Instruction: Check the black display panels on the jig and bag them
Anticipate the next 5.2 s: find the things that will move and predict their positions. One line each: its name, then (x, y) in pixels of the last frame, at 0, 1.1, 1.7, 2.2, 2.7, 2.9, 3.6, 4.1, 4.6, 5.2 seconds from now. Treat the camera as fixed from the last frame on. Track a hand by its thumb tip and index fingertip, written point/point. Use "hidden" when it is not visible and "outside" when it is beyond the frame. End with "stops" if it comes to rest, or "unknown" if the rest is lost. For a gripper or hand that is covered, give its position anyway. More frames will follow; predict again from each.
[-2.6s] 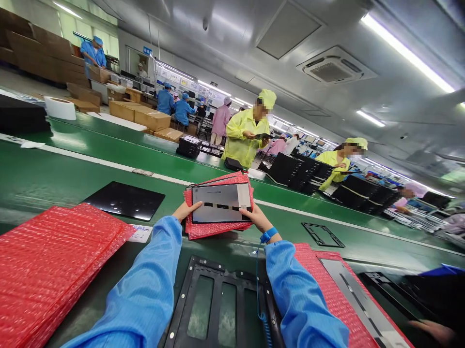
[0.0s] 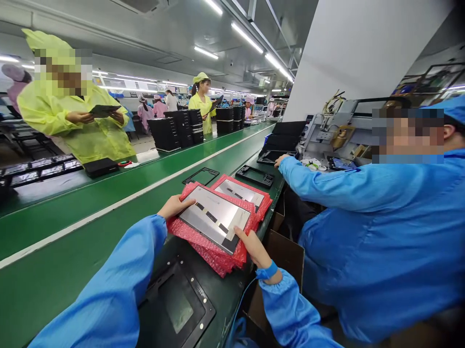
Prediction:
stack of red bubble bags with panels: (211, 230) (209, 240) stops
black display panel with silver back: (213, 217) (215, 216) (168, 340) outside (106, 341) (108, 339) stops
left hand: (197, 201)/(192, 204) outside/(84, 336) outside outside outside outside outside outside outside outside
right hand: (235, 226)/(231, 221) (232, 213)/(241, 211) (196, 279)/(196, 275) (153, 271)/(140, 316) (152, 290)/(147, 278) (152, 290)/(148, 278) (149, 290)/(145, 282) (150, 291)/(145, 283) (150, 291)/(146, 283) (151, 292)/(148, 285)

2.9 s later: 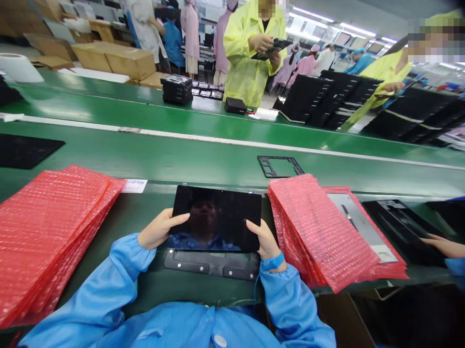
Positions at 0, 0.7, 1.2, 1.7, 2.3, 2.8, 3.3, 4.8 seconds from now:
black display panel with silver back: (216, 219) (214, 219) (212, 220) (213, 219) (212, 220) (213, 220) (214, 215) (223, 206)
thin black plastic frame: (280, 166) (280, 166) (280, 166) (280, 166) (280, 166) (280, 166) (280, 166) (227, 164)
left hand: (191, 216)/(197, 215) (195, 210)/(200, 208) (193, 212)/(195, 205) (193, 211)/(194, 204) (191, 211)/(193, 203) (192, 212)/(192, 203) (184, 193)/(194, 197) (187, 170)/(191, 162)
right hand: (246, 221)/(242, 210) (246, 219)/(240, 210) (247, 221)/(240, 210) (247, 221)/(240, 211) (246, 221)/(240, 213) (245, 222)/(240, 212) (250, 222)/(242, 213) (259, 218)/(255, 211)

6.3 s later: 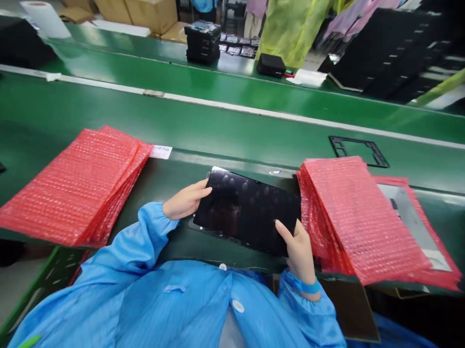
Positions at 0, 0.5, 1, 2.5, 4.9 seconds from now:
black display panel with silver back: (247, 211) (245, 213) (246, 213) (235, 211) (217, 189)
left hand: (213, 188)/(222, 180) (212, 193)/(213, 185) (212, 193)/(212, 185) (212, 195)/(211, 185) (205, 200)/(207, 186)
right hand: (276, 222)/(281, 207) (271, 221)/(282, 206) (271, 220)/(283, 206) (268, 218)/(270, 206) (284, 221)/(282, 203)

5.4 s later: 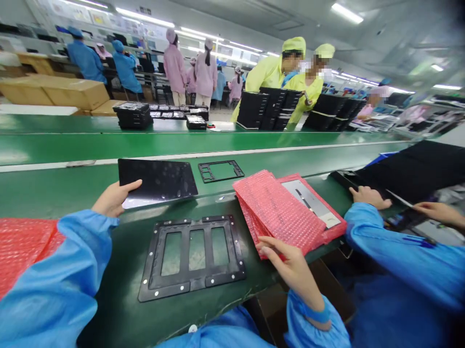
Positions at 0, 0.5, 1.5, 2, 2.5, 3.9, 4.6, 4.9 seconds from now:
black display panel with silver back: (158, 182) (152, 183) (33, 201) stops
red bubble bag: (278, 210) (272, 210) (224, 238) (158, 248) outside outside stops
black display panel with silver back: hidden hidden hidden (204, 207) (201, 223) (199, 221) (197, 218) (205, 212)
thin black plastic frame: (221, 171) (221, 171) (221, 171) (221, 171) (221, 171) (221, 171) (164, 182) (154, 190)
left hand: (147, 183)/(147, 185) (167, 169)/(165, 169) (208, 217)/(215, 214) (136, 237)/(138, 224) outside (175, 187)/(181, 203) (147, 174)/(147, 176) (130, 193)/(137, 186)
right hand: (264, 248)/(257, 238) (287, 223)/(291, 207) (260, 234)/(261, 210) (210, 239)/(209, 214) (218, 226)/(220, 208) (226, 219)/(223, 212) (225, 221)/(225, 213) (230, 218)/(230, 211)

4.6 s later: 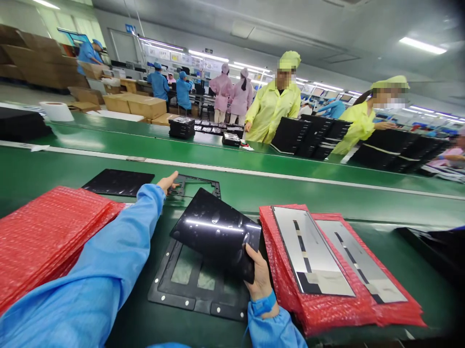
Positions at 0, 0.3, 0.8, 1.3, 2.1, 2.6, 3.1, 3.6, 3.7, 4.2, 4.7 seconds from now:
black display panel with silver back: (217, 232) (225, 228) (251, 218) (245, 218) (207, 266) stops
thin black plastic frame: (195, 189) (191, 194) (207, 260) (207, 263) hidden hidden hidden hidden hidden hidden hidden
left hand: (182, 178)/(181, 180) (166, 192)/(172, 187) (172, 248)/(178, 233) (175, 248)/(179, 235) (181, 253)/(184, 233) (179, 255)/(182, 240) (180, 256)/(180, 238) (178, 257)/(179, 242) (179, 256)/(179, 242) (177, 253)/(179, 242) (179, 273)/(180, 242)
right hand: (245, 245)/(245, 235) (251, 243)/(252, 235) (255, 267)/(271, 247) (252, 275)/(270, 251) (238, 269)/(250, 249) (235, 272)/(250, 251) (235, 273)/(250, 252) (235, 270)/(248, 254) (235, 271)/(249, 255) (236, 274)/(240, 254) (231, 277)/(239, 251)

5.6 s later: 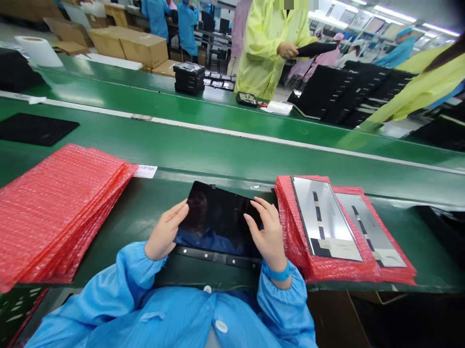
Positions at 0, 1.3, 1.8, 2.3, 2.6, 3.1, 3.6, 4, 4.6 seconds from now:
black display panel with silver back: (219, 220) hidden hidden (201, 152) (172, 148) stops
black display panel with silver back: (323, 217) (323, 217) (321, 214) (316, 214) (324, 213) (319, 229) (219, 227) (225, 213) (225, 210)
right hand: (249, 215)/(251, 201) (264, 236)/(262, 221) (335, 248)/(341, 243) (340, 237)/(359, 240) (354, 236)/(362, 240) (377, 255)/(371, 245) (273, 235)/(251, 254) (274, 215)/(252, 213) (253, 214)/(248, 206)

